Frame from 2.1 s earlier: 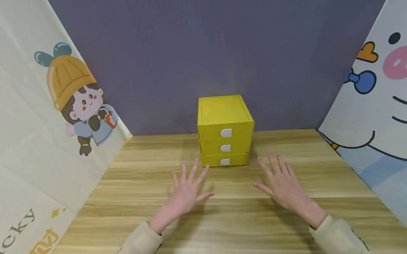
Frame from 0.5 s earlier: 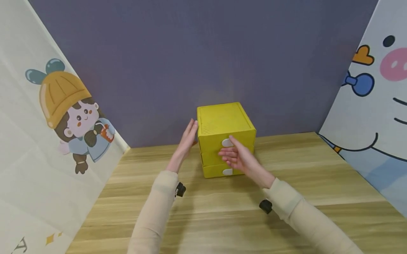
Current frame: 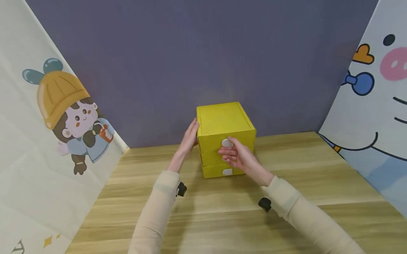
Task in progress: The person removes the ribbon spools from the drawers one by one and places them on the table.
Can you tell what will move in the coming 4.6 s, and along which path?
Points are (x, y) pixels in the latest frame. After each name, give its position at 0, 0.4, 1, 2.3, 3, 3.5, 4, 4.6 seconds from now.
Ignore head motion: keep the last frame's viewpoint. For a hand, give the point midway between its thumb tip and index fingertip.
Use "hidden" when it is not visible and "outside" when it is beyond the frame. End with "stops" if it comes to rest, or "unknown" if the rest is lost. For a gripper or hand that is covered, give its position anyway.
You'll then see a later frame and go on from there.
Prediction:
yellow top drawer with white handle: (227, 141) (227, 141) (229, 146) (232, 161) (234, 165) (234, 169) stops
right hand: (226, 142) (227, 142) (228, 147) (232, 167) (235, 174) (234, 179) (238, 195) (215, 153)

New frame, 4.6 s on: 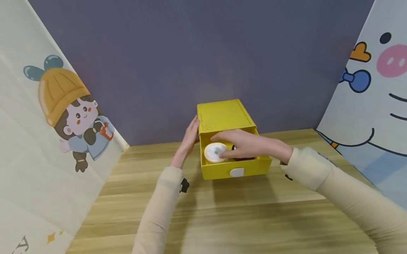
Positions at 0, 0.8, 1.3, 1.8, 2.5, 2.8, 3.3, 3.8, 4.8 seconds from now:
cream ribbon spool: (216, 152) (214, 153) (215, 151) (218, 146) (249, 132) (266, 132) (288, 139) (292, 160) (283, 173)
right hand: (217, 149) (215, 154) (215, 153) (218, 147) (249, 134) (266, 134) (287, 142) (291, 163) (284, 175)

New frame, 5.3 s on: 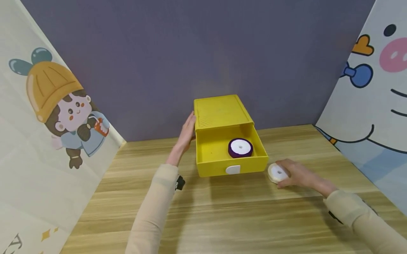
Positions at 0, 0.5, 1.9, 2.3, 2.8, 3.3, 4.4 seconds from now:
purple ribbon spool: (240, 148) (240, 148) (240, 148) (240, 148) (238, 149) (238, 149) (234, 141)
right hand: (279, 176) (279, 176) (251, 129) (236, 145) (236, 148) (237, 150) (233, 143)

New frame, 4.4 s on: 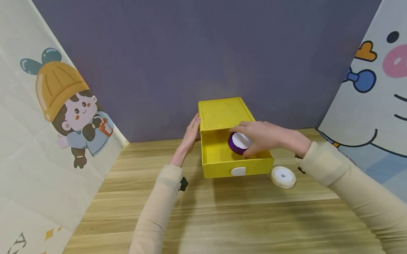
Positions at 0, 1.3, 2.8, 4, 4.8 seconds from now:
purple ribbon spool: (240, 143) (281, 137) (311, 170) (315, 183) (315, 183)
right hand: (238, 145) (275, 140) (308, 172) (313, 185) (313, 186)

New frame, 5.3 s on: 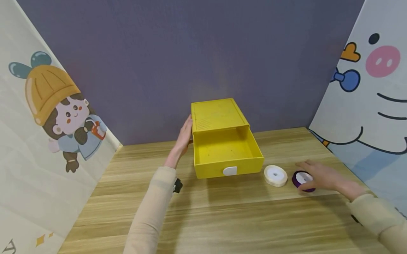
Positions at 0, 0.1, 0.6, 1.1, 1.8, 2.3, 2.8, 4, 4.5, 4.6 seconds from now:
yellow top drawer with white handle: (228, 163) (228, 163) (228, 163) (228, 163) (229, 163) (227, 157) (225, 147) (222, 137) stops
right hand: (300, 180) (296, 178) (263, 192) (241, 194) (230, 174) (229, 164) (226, 152) (222, 139) stops

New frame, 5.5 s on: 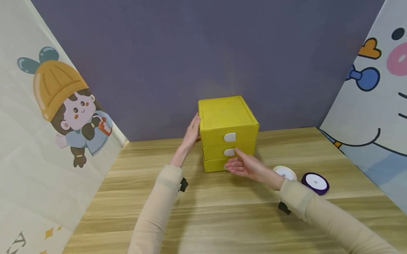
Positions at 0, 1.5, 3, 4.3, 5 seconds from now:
yellow middle drawer with white handle: (229, 152) (229, 154) (232, 162) (234, 171) (236, 176)
right hand: (233, 156) (230, 155) (233, 166) (235, 178) (237, 186)

